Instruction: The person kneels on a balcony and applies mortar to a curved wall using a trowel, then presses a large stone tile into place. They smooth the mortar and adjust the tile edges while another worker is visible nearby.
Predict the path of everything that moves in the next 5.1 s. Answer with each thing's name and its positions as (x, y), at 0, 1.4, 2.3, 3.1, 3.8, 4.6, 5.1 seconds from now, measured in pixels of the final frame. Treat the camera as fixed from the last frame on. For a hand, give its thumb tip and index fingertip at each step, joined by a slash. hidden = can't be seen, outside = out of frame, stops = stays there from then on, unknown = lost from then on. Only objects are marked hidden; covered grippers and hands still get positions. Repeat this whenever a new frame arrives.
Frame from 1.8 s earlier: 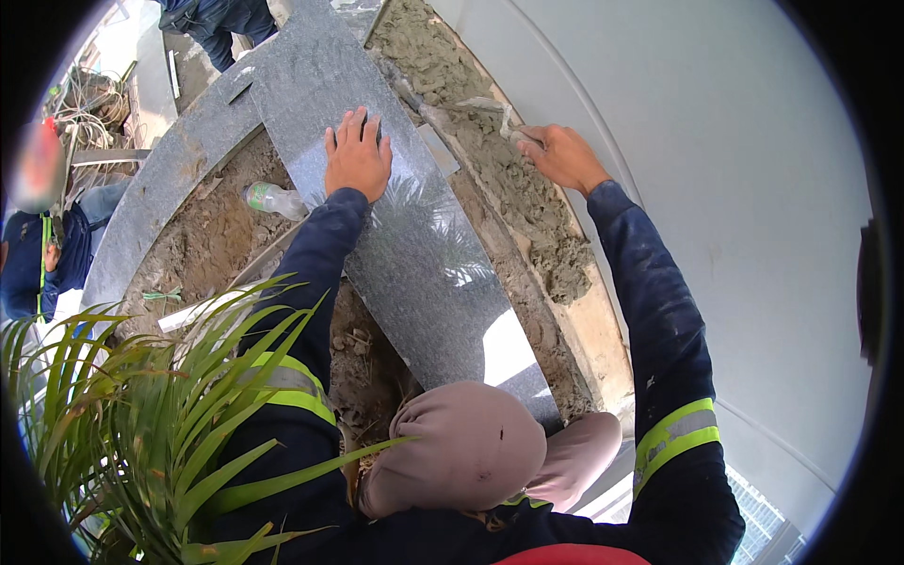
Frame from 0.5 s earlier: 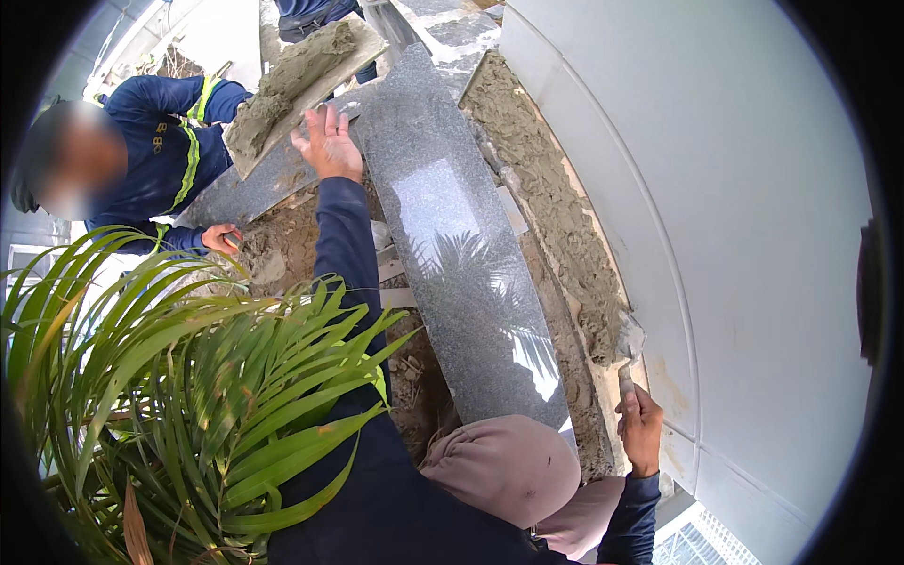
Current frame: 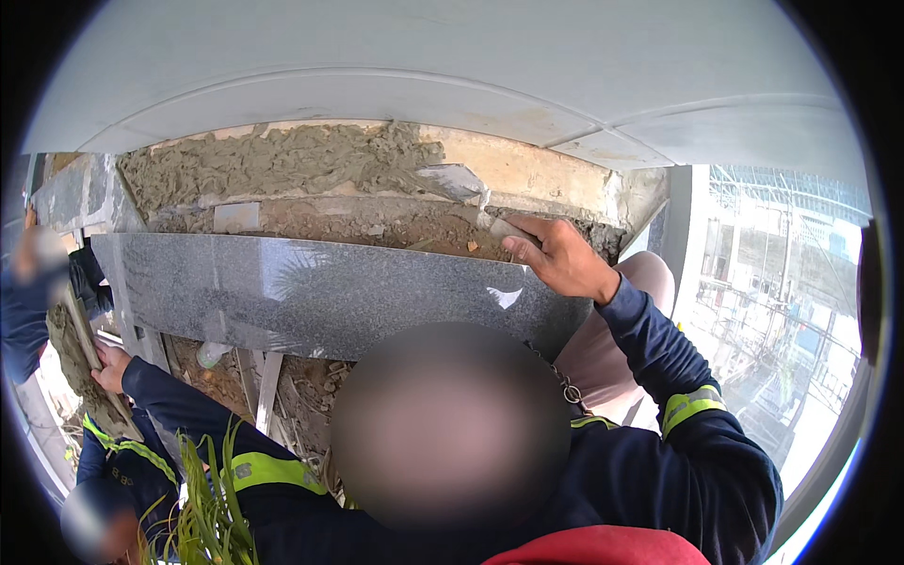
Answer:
metal pointed trowel: (469, 195) (664, 255) (598, 208) (558, 206) (596, 222) (596, 195) (582, 193)
rectangular beige mortar board: (88, 353) (544, 210) (550, 215) (540, 209) (534, 212) (574, 226) (381, 229)
left hand: (90, 368)/(86, 353) (486, 192)/(456, 186) (497, 205)/(489, 202) (422, 198)/(455, 196) (445, 191)/(448, 192) (455, 220)/(445, 213) (238, 268)/(242, 237)
right hand: (509, 241)/(504, 220) (667, 299)/(665, 288) (619, 234)/(615, 224) (571, 247)/(569, 228) (601, 264)/(601, 245) (598, 258)/(601, 230) (594, 246)/(596, 219)

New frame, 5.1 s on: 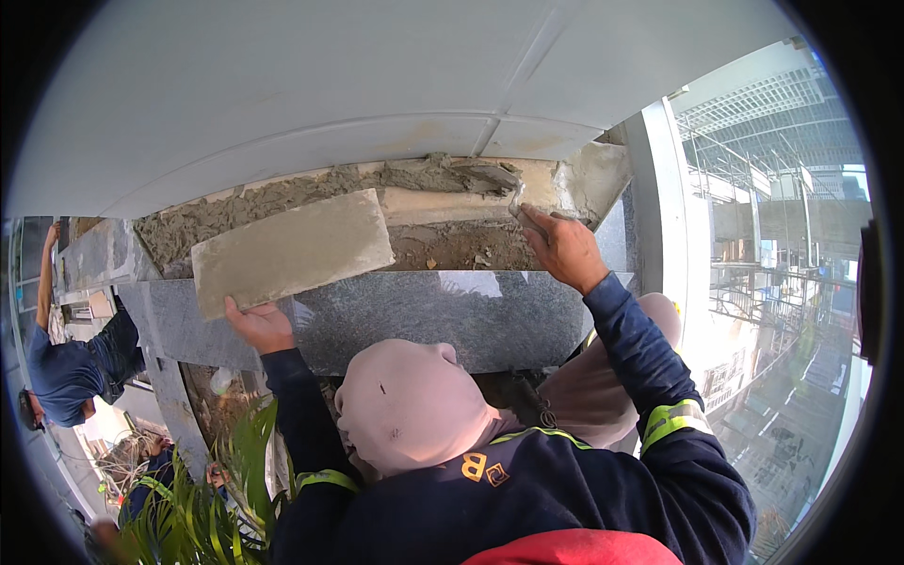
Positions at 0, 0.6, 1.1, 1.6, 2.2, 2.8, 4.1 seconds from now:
metal pointed trowel: (506, 185) (513, 183) (464, 164) (555, 196) (527, 197) (549, 185) (425, 202)
rectangular beige mortar board: (292, 251) (165, 321) (142, 398) (133, 386) (106, 426) hidden hidden
left hand: (225, 300)/(230, 277) (160, 382)/(158, 361) (158, 429)/(159, 444) (144, 411)/(142, 427) (257, 283)/(242, 269) (325, 249)/(315, 243) (339, 247)/(325, 241)
right hand: (530, 234)/(529, 207) (562, 222)/(537, 197) (497, 204)/(486, 181) (581, 214)/(568, 195) (559, 232)/(549, 209) (572, 223)/(565, 205) (443, 246)/(445, 225)

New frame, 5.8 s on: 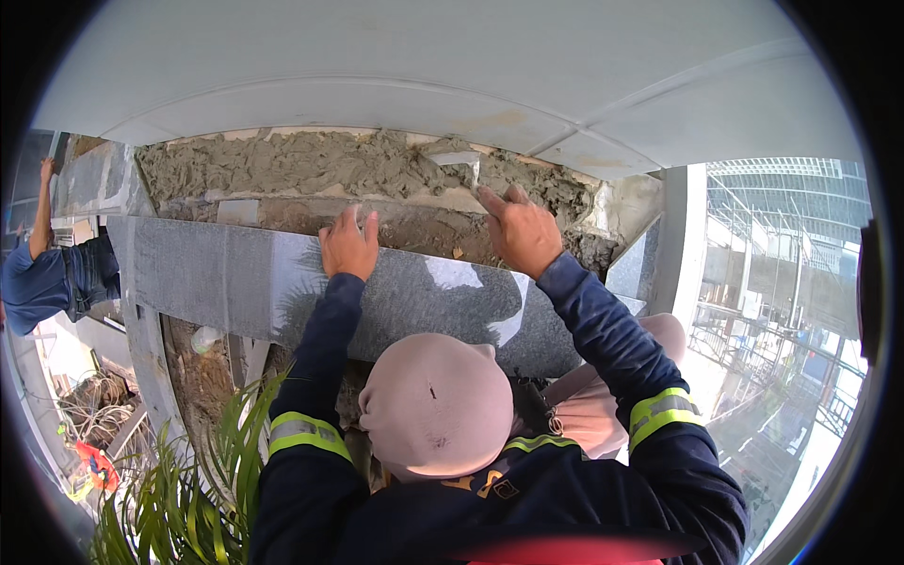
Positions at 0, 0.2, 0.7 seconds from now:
metal pointed trowel: (465, 165) (382, 148) (592, 194)
right hand: (501, 223)/(491, 193) (425, 191)/(408, 164) (601, 243)/(598, 214)

